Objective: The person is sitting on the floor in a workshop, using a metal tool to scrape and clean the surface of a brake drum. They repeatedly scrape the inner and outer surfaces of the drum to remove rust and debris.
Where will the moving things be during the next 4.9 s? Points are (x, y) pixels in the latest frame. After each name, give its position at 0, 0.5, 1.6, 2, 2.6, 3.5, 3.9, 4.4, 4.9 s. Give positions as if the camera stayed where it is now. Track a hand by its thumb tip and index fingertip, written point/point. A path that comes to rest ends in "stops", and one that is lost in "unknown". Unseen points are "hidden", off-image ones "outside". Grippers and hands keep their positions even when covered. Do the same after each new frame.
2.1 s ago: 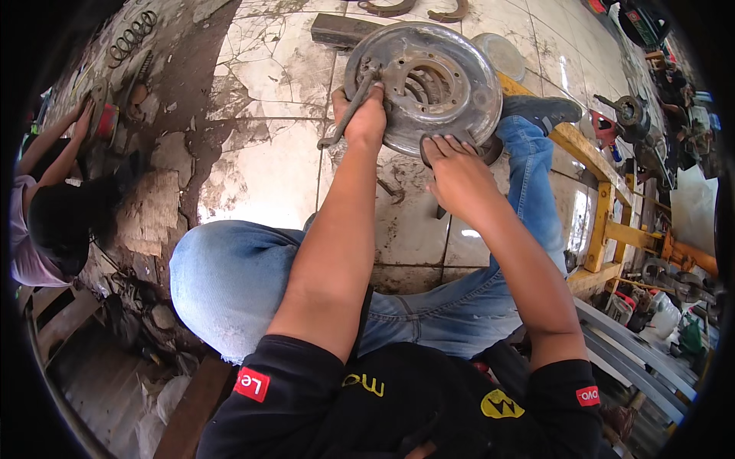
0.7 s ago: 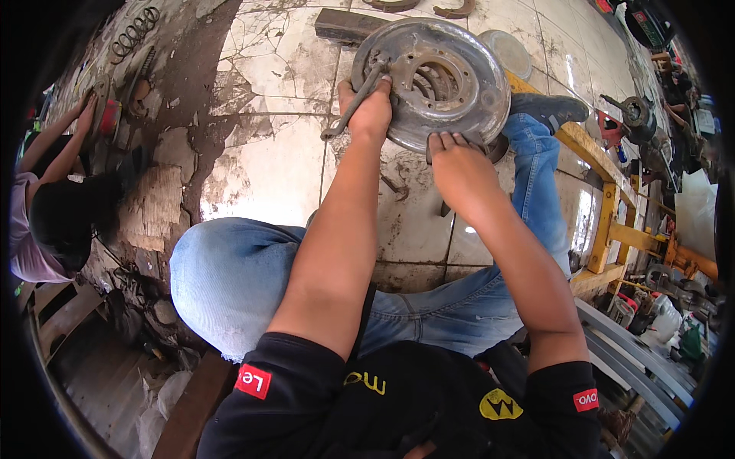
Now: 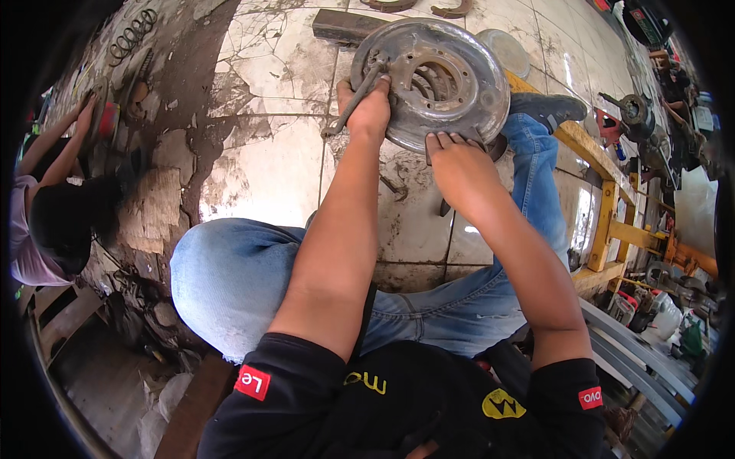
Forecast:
dark piece of sandpaper: (433, 150) (431, 152) (434, 151) (451, 131) (453, 135) (443, 142) (448, 138) (450, 142) (446, 137)
right hand: (443, 156)/(438, 138) (443, 157)/(436, 135) (442, 174)/(434, 141) (449, 161)/(435, 134) (447, 157)/(435, 134) (440, 167)/(427, 139) (440, 159)/(432, 138) (446, 165)/(438, 139) (438, 163)/(433, 135)

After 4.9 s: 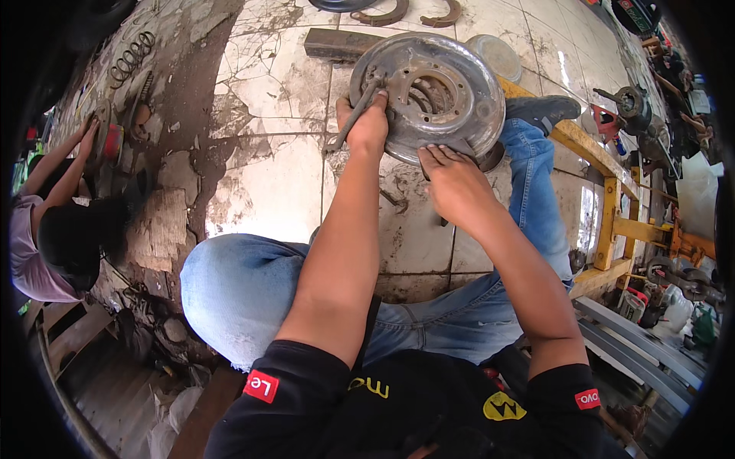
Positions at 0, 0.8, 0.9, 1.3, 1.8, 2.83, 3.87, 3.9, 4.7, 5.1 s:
dark piece of sandpaper: (440, 150) (431, 165) (432, 161) (447, 150) (445, 143) (446, 144) (444, 152) (444, 149) (439, 154) (442, 148)
left hand: (382, 95)/(365, 98) (383, 95)/(365, 97) (384, 95)/(366, 96) (378, 98)/(367, 105) (375, 99)/(367, 101) (360, 108)/(356, 110) (370, 106)/(363, 107) (370, 106)/(362, 107) (369, 108)/(358, 107) (372, 105)/(373, 104)

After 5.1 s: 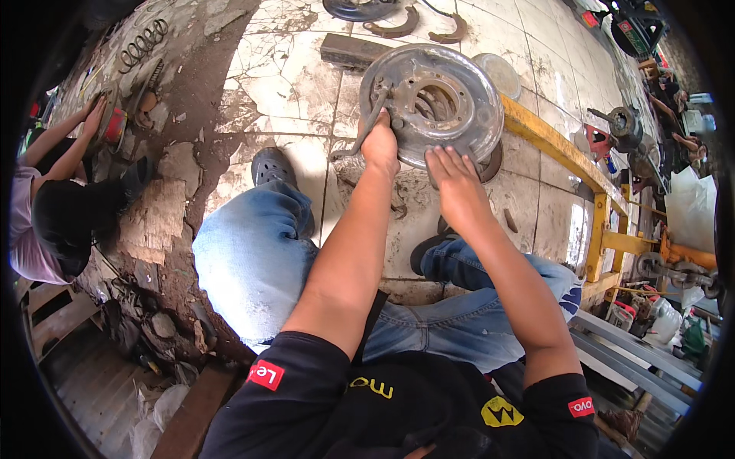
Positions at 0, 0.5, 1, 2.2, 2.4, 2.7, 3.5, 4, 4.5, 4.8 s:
dark piece of sandpaper: (449, 154) (453, 162) (449, 159) (449, 151) (452, 154) (460, 153) stops
right hand: (444, 179)/(433, 153) (446, 181)/(438, 162) (458, 180)/(437, 160) (433, 173)/(427, 153) (435, 177)/(428, 160) (466, 175)/(447, 149) (453, 172)/(443, 155) (463, 177)/(442, 156) stops

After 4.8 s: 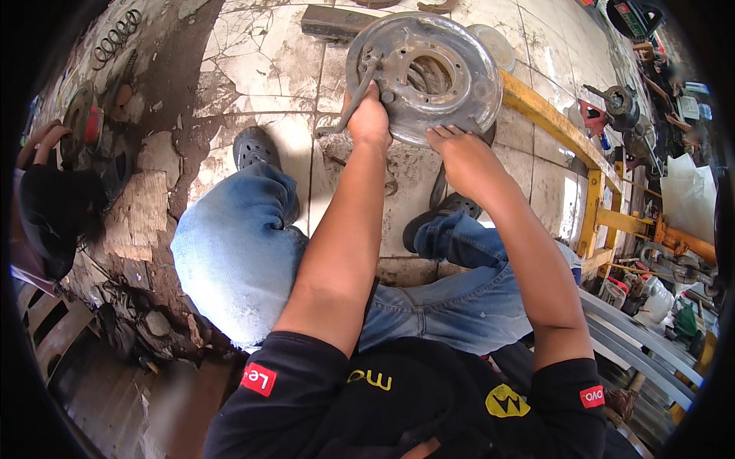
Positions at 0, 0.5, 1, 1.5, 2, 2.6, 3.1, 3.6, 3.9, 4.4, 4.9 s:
round metal brake backing plate: (424, 78) (426, 80) (425, 79) (424, 74) (422, 78) (415, 76) (385, 68) (387, 76) stops
dark piece of sandpaper: (456, 127) (453, 131) (456, 124) (457, 120) (454, 130) (449, 119) (433, 110) (428, 126) (436, 122) stops
left hand: (371, 83)/(369, 79) (370, 80)/(369, 82) (370, 80)/(371, 80) (369, 75)/(371, 76) (366, 80)/(366, 83) (365, 82)/(373, 77) (338, 91)/(351, 85) (341, 103)/(358, 97) stops
right hand: (455, 154)/(431, 130) (453, 153)/(429, 130) (456, 151)/(432, 127) (457, 150)/(432, 127) (455, 156)/(428, 131) (438, 148)/(417, 124) (423, 139)/(402, 118) (418, 153)/(400, 131) (427, 152)/(408, 131) stops

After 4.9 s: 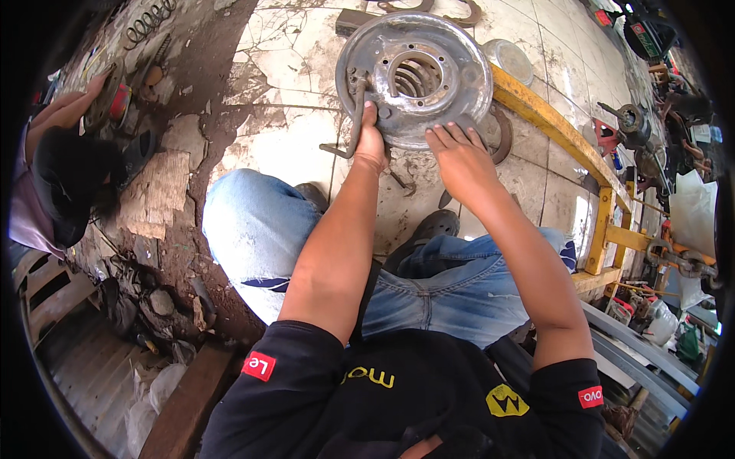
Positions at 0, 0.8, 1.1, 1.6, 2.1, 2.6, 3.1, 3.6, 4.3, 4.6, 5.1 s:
dark piece of sandpaper: (457, 127) (457, 123) (458, 123) (463, 119) (470, 114) (470, 108) stops
left hand: (369, 100)/(380, 98) (370, 94)/(384, 91) (372, 93)/(385, 92) (373, 89)/(383, 87) (373, 86)/(384, 85) (376, 83)/(387, 84) stops
right hand: (443, 153)/(433, 131) (444, 147)/(434, 129) (446, 146)/(435, 128) (448, 146)/(436, 127) (453, 138)/(439, 118) (454, 126)/(443, 111) (467, 130)/(451, 108) (455, 131)/(445, 111) stops

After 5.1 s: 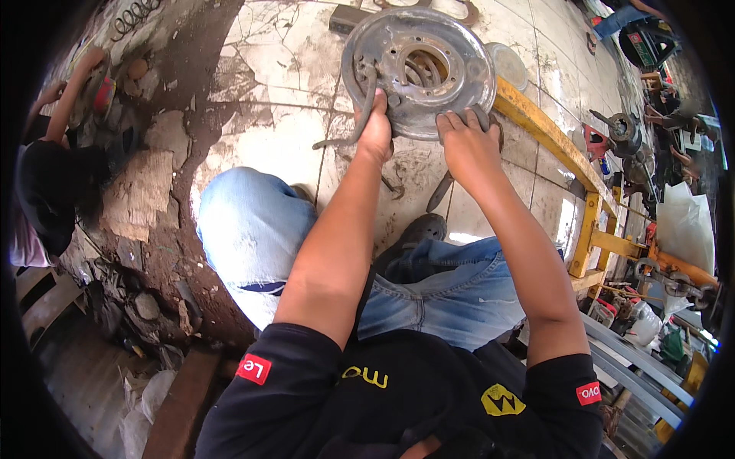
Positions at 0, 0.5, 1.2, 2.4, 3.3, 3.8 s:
round metal brake backing plate: (418, 72) (418, 71) (418, 71) (400, 74) (416, 69) (425, 69)
dark piece of sandpaper: (469, 117) (471, 118) (484, 119) (422, 155) stops
wire brush: (441, 190) (441, 190) (441, 190) (454, 163) (525, 133) (478, 122)
left hand: (376, 87)/(385, 85) (379, 91)/(380, 86) (373, 88)/(385, 88) (345, 91)/(353, 85) (354, 80)/(364, 74) (363, 70)/(374, 64)
right hand: (453, 138)/(444, 119) (459, 140)/(446, 118) (467, 137)/(452, 110) (432, 153)/(440, 150) (501, 137)/(499, 137) (495, 145)/(486, 118)

